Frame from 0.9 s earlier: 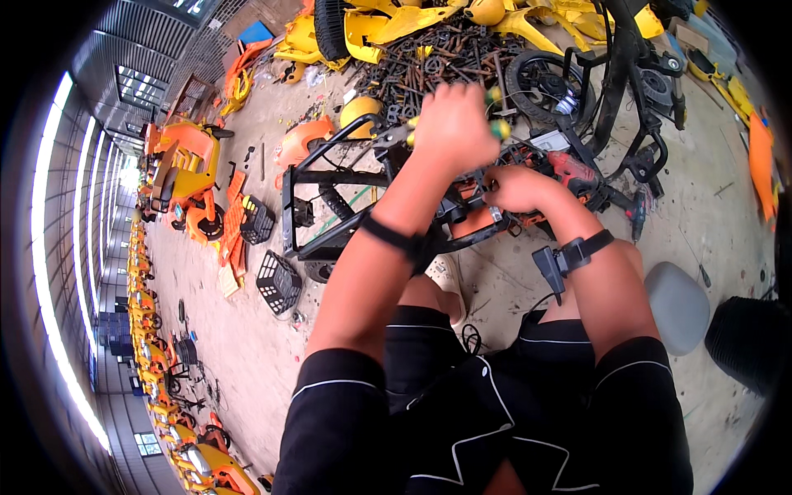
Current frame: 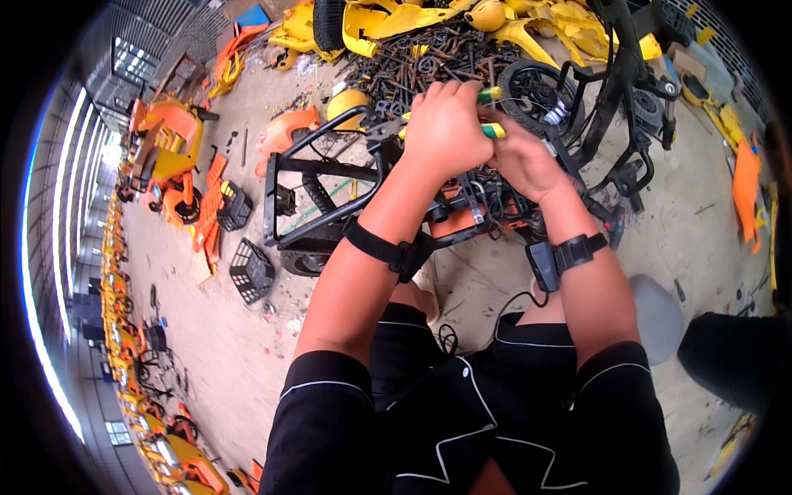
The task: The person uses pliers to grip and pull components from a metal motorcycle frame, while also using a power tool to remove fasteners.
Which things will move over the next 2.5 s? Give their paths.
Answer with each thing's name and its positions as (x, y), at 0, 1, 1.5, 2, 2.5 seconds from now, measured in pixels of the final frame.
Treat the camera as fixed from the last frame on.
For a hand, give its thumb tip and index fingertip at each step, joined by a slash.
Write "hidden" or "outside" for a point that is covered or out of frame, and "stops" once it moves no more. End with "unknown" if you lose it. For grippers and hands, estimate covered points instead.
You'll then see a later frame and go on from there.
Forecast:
pliers with green and yellow handles: (436, 121) (425, 129) (427, 136) (441, 141) (441, 124)
left hand: (480, 128)/(474, 83) (478, 131)/(464, 88) (459, 142)/(451, 107) (455, 154)/(451, 116) (433, 196)/(414, 162)
right hand: (496, 140)/(471, 120) (473, 132)/(491, 97) (455, 160)/(502, 97) (478, 179)/(483, 119) (487, 132)/(467, 99)

